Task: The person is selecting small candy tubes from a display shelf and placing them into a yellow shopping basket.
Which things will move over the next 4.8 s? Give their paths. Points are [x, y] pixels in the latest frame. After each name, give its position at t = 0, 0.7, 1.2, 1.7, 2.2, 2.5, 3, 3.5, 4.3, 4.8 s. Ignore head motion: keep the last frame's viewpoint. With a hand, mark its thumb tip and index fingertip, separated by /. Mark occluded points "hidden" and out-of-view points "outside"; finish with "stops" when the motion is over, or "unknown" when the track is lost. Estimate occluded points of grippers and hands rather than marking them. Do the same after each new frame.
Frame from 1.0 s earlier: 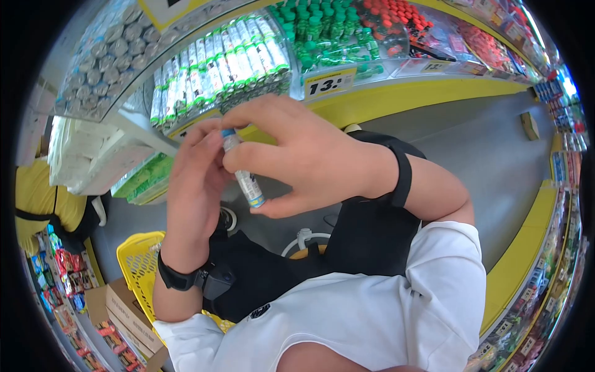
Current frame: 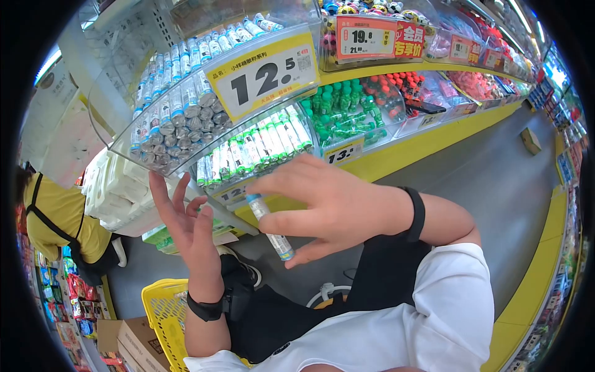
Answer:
white candy tube with blue ends: [270, 228] [165, 51] hidden hidden hidden hidden hidden hidden hidden hidden
left hand: [204, 206]/[154, 172] [209, 212]/[157, 174] [208, 218]/[157, 175] [207, 217]/[158, 174] [207, 218]/[158, 174] [207, 219]/[158, 174] [209, 218]/[158, 174] [212, 217]/[161, 174] [198, 210]/[155, 174] [155, 289]/[151, 275]
right hand: [297, 259]/[269, 226] [175, 78]/[165, 47] [169, 42]/[163, 25] [197, 41]/[194, 23] [194, 36]/[199, 36] [190, 34]/[197, 41] [194, 38]/[198, 44] [160, 25]/[166, 20] [301, 261]/[309, 250] [312, 274]/[320, 264]

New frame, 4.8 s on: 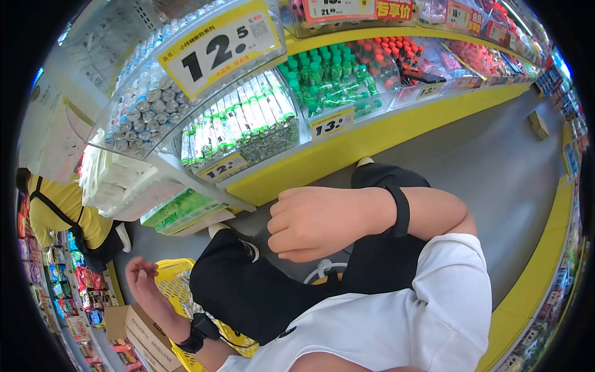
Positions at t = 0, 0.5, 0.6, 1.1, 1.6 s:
left hand: [144, 271]/[141, 257] [215, 310]/[211, 305] [218, 315]/[215, 312] [221, 319]/[217, 318] [220, 320]/[217, 319]

